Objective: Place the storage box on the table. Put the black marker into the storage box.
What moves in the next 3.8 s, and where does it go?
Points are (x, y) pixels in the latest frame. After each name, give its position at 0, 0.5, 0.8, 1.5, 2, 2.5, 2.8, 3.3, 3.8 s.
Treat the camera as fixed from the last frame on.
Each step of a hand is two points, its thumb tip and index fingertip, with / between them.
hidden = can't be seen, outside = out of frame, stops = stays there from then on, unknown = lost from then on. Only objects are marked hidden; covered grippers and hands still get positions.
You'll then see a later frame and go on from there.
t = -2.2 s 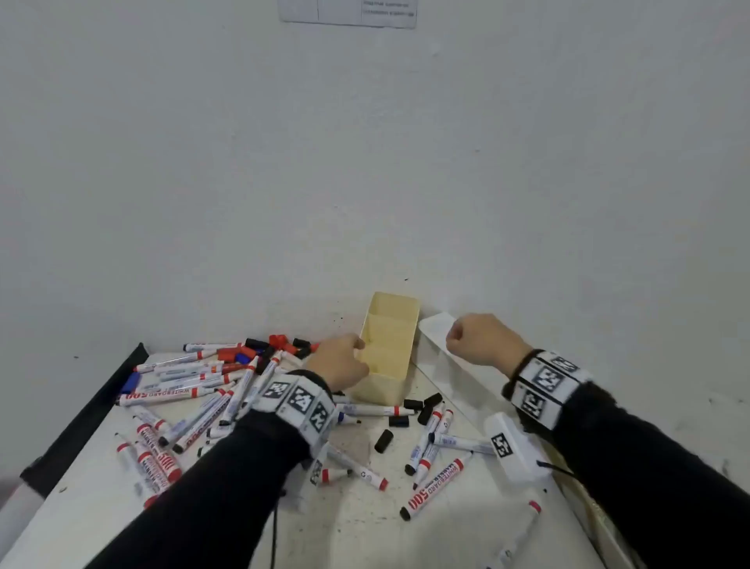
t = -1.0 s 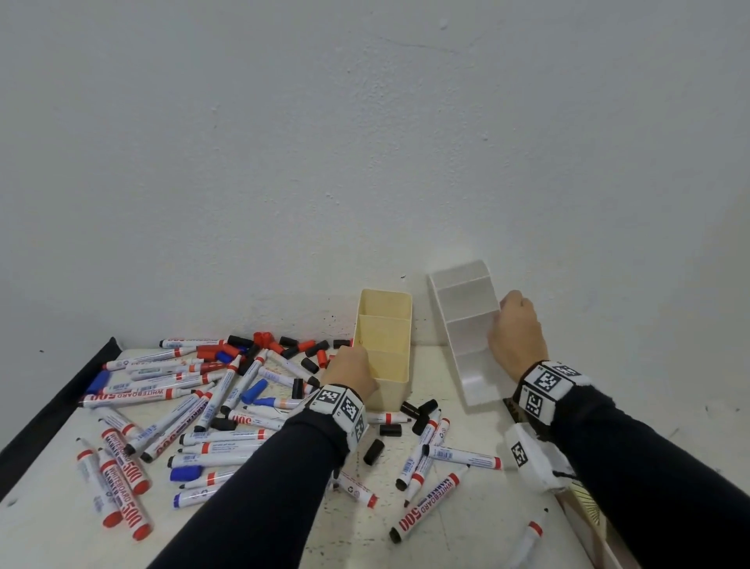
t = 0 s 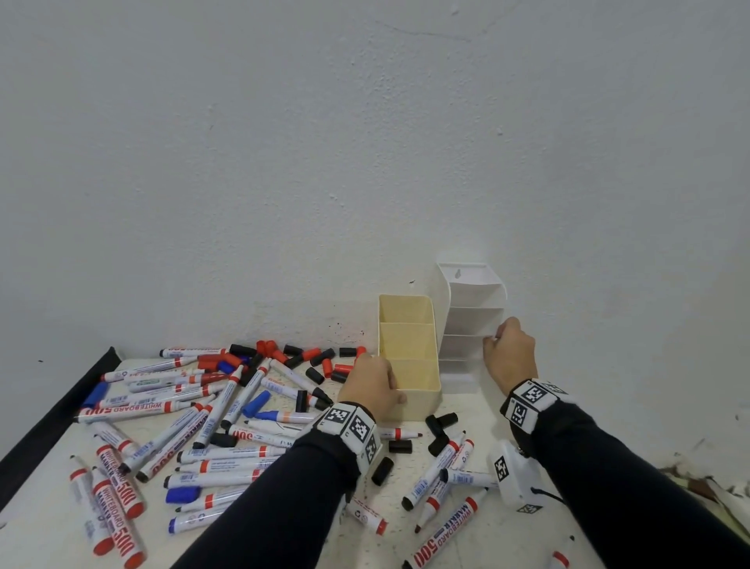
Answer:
black whiteboard marker: (559, 561) (559, 561) (559, 561) (559, 561) outside (345, 507) (321, 482) (320, 479) (341, 483)
black marker cap: (382, 470) (382, 470) (382, 470) (382, 470) (382, 470) (382, 470) (385, 472) (396, 444) (399, 470)
left hand: (405, 393)/(394, 384) (403, 388)/(388, 373) (404, 389)/(387, 375) (411, 410)/(404, 386) outside (337, 485)/(325, 490) (316, 465)/(315, 466) (314, 457)/(315, 445) (333, 459)/(333, 442)
right hand: (493, 334)/(496, 334) (490, 336)/(495, 338) (498, 335)/(499, 336) (484, 397)/(485, 405) (481, 490)/(478, 490) (394, 466)/(380, 455) (380, 475)/(376, 461) (389, 435)/(386, 429) (396, 454)/(388, 440)

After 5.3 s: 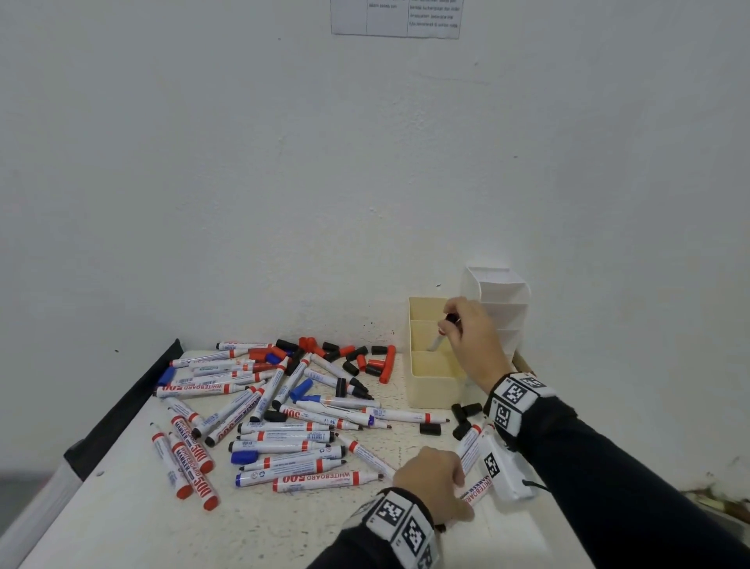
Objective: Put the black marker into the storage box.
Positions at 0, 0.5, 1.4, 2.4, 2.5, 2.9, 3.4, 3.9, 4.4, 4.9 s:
black whiteboard marker: (441, 336) (416, 346) stops
black whiteboard marker: (475, 492) (463, 454) (358, 415) (373, 414) (375, 411) (399, 401) (457, 322) (432, 345) (426, 347) (426, 347)
red whiteboard marker: (371, 460) (371, 460) (371, 460) (371, 460) (371, 460) (371, 460) (371, 460) (380, 476) (307, 388) (288, 382)
black marker cap: (451, 319) (411, 337) stops
black marker cap: (430, 429) (430, 429) (416, 392) (400, 400) (400, 395) (410, 386) (454, 310) (428, 336) (422, 338) (422, 338)
left hand: (473, 509)/(463, 486) (452, 478)/(444, 473) (343, 427)/(346, 423) (374, 412)/(370, 414) (377, 408)/(377, 428) (391, 403)/(399, 434) (373, 436)/(373, 438) (382, 437)/(368, 435) (327, 394)/(334, 392) (298, 396)/(308, 384)
right hand: (443, 319)/(441, 314) (450, 336)/(447, 340) (410, 395)/(400, 384) (397, 374)/(405, 406) (398, 372)/(404, 400) (404, 364)/(411, 391) (447, 312)/(446, 302) (438, 340)/(432, 331) (374, 381)/(367, 375) (374, 378)/(382, 370)

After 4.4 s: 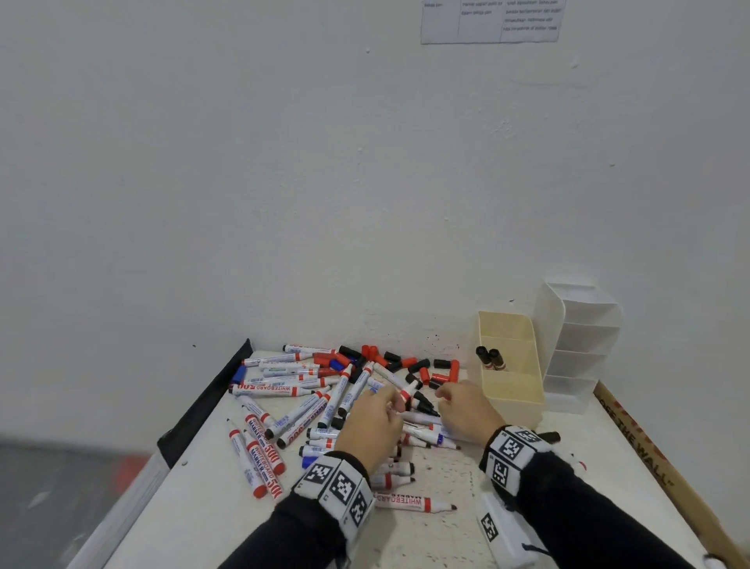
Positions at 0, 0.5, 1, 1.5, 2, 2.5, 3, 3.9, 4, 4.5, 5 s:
black whiteboard marker: (487, 364) (487, 364) (487, 364) (487, 364) (487, 364) (487, 364) (487, 364) (487, 364) (487, 364) (489, 352) (491, 340)
red whiteboard marker: (395, 405) (368, 392) (378, 399) (387, 403) (413, 411) (439, 441) (447, 428) (493, 365) (490, 358) (511, 355) (507, 365)
black whiteboard marker: outside outside outside outside outside outside (662, 554) (576, 513) (573, 509) (566, 511) (563, 509)
black marker cap: (483, 354) (483, 354) (483, 354) (483, 354) (483, 354) (483, 354) (483, 354) (483, 354) (483, 354) (484, 337) (485, 319)
red marker cap: hidden hidden (416, 383) (419, 388) (424, 404) (450, 425) (450, 401) (459, 332) (466, 333) (496, 338) (496, 354)
left hand: (397, 407)/(404, 407) (366, 406)/(376, 395) (367, 411)/(377, 396) (374, 408)/(382, 395) (417, 404)/(412, 432) (442, 433)/(441, 446) (443, 427)/(437, 436) (479, 349)/(466, 312) (479, 342)/(476, 315) (502, 335)/(504, 312) (502, 356)/(506, 349)
right hand: (442, 398)/(433, 390) (440, 394)/(447, 385) (414, 380)/(407, 374) (424, 386)/(408, 381) (426, 379)/(434, 407) (461, 413)/(470, 437) (665, 549)/(663, 525) (560, 452)/(560, 455) (555, 448)/(553, 454) (546, 450)/(550, 444) (538, 451)/(548, 442)

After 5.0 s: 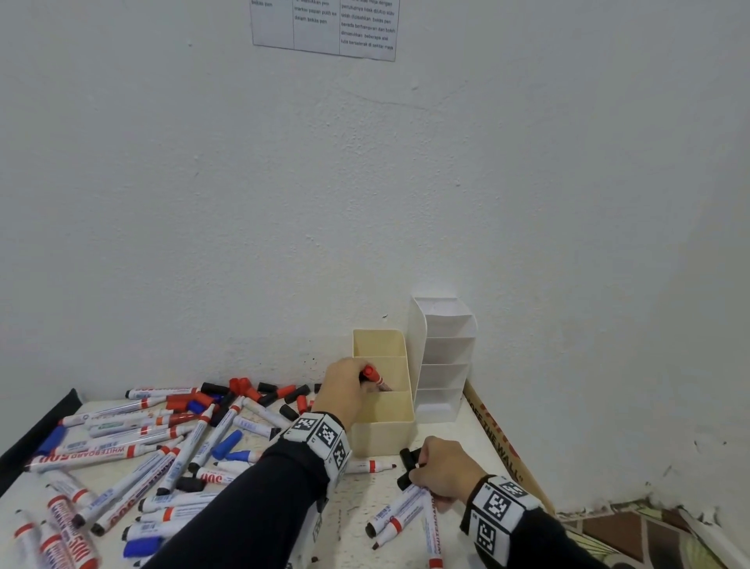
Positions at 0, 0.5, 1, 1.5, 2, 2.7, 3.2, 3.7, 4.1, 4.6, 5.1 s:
black whiteboard marker: (359, 362) (359, 350) (364, 338) (360, 354) stops
red whiteboard marker: (381, 384) (366, 386) stops
black whiteboard marker: (431, 529) (428, 519) (424, 510) (393, 503) (358, 453) (342, 431) (321, 444) (281, 478) (289, 484) (277, 501) (326, 412)
black marker cap: (351, 341) (350, 323) (365, 319) (357, 346) stops
black marker cap: hidden hidden hidden hidden hidden (284, 412) (259, 415) (238, 462) (236, 482) (259, 499) (303, 402)
left hand: (372, 377)/(377, 368) (349, 320)/(358, 303) (359, 318)/(373, 305) (337, 352)/(349, 326) (242, 457)/(252, 453) (285, 434)/(290, 418) (270, 419)/(269, 399) (250, 462)/(265, 442) (250, 486)/(264, 461) (258, 495)/(273, 486) (275, 544)/(268, 474)
right hand: (408, 472)/(419, 460) (414, 458)/(420, 459) (420, 452)/(421, 455) (399, 460)/(406, 459) (378, 443)/(361, 444) (360, 433)/(347, 451) (334, 444)/(322, 449) (287, 478)/(278, 475) (283, 484)/(281, 473) (265, 490)/(279, 529) (312, 415)/(314, 414)

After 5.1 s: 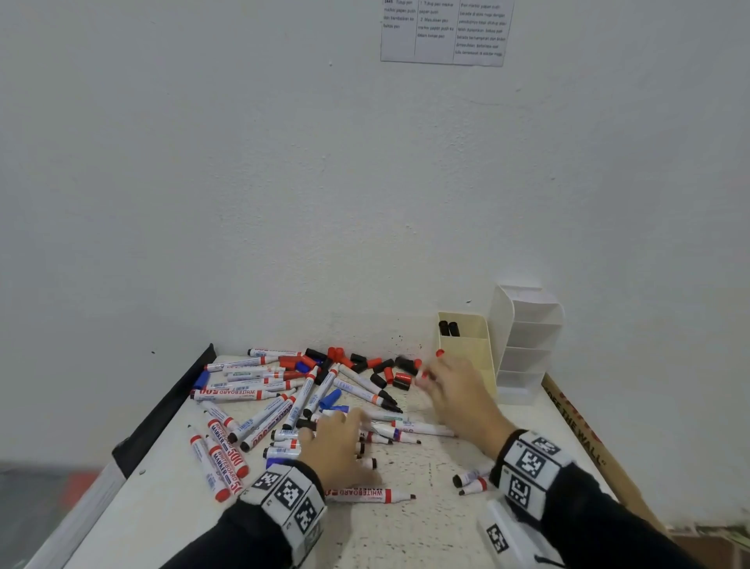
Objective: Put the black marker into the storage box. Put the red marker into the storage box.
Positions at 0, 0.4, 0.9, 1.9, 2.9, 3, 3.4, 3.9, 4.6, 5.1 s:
black whiteboard marker: (427, 375) (474, 308) (467, 334) stops
red whiteboard marker: (361, 495) (385, 467) (385, 446) (367, 428) (361, 404) (361, 405) (365, 405) (380, 422) (390, 423) (389, 418)
black marker cap: (407, 365) (482, 300) (467, 327) stops
red marker cap: hidden hidden hidden hidden (392, 368) (395, 379) (394, 372) (419, 391) (421, 412) (418, 407)
left hand: (384, 477)/(373, 424) (375, 470)/(372, 457) (381, 451)/(376, 449) (373, 426)/(368, 427) (351, 400)/(352, 386) (351, 401)/(352, 388) (355, 403)/(357, 395) (386, 421)/(381, 416) (382, 425)/(385, 411) (379, 423)/(385, 409)
right hand: (415, 376)/(414, 377) (477, 304)/(477, 286) (473, 334)/(462, 319) (466, 444)/(457, 435) (391, 382)/(391, 368) (398, 385)/(392, 372) (389, 371)/(387, 368) (412, 391)/(402, 385) (422, 408)/(409, 406) (421, 409)/(410, 400)

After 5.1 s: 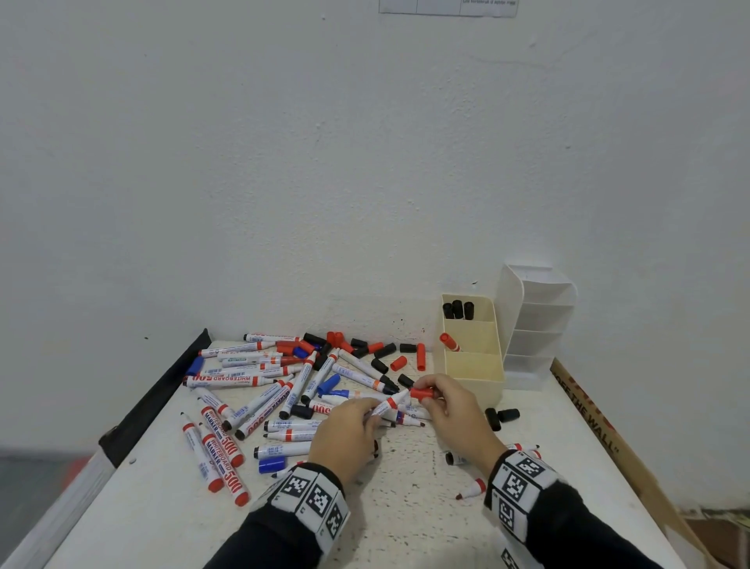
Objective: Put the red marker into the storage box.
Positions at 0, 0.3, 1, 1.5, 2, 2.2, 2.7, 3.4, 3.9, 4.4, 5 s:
red whiteboard marker: (390, 405) (392, 409) (404, 421) (459, 354) (486, 341) (483, 343) (458, 346) stops
red whiteboard marker: (476, 488) (476, 488) (476, 488) (476, 488) (514, 473) (500, 451) (355, 408) (347, 381) (347, 383) (346, 379) (364, 385)
red marker cap: (421, 393) (416, 402) (417, 412) (493, 337) (485, 332) (481, 335) (456, 337) stops
red marker cap: (398, 364) (398, 364) (398, 364) (398, 364) (398, 364) (398, 364) (398, 364) (398, 364) (399, 361) (396, 363) (390, 378)
left hand: (379, 410)/(386, 396) (379, 402)/(390, 390) (409, 414)/(401, 448) (431, 430)/(419, 386) (474, 481)/(469, 472) (469, 435)/(465, 435) (352, 356)/(352, 357) (361, 384)/(357, 363) (368, 390)/(371, 372) (363, 386)/(362, 366) (369, 393)/(375, 385)
right hand: (424, 395)/(412, 386) (422, 403)/(404, 395) (419, 390)/(426, 417) (500, 325)/(491, 335) (480, 334)/(480, 336) (475, 336)/(475, 335) (457, 335)/(448, 330) (398, 382)/(388, 369) (385, 373)/(385, 357) (388, 366)/(376, 359) (392, 379)/(385, 370)

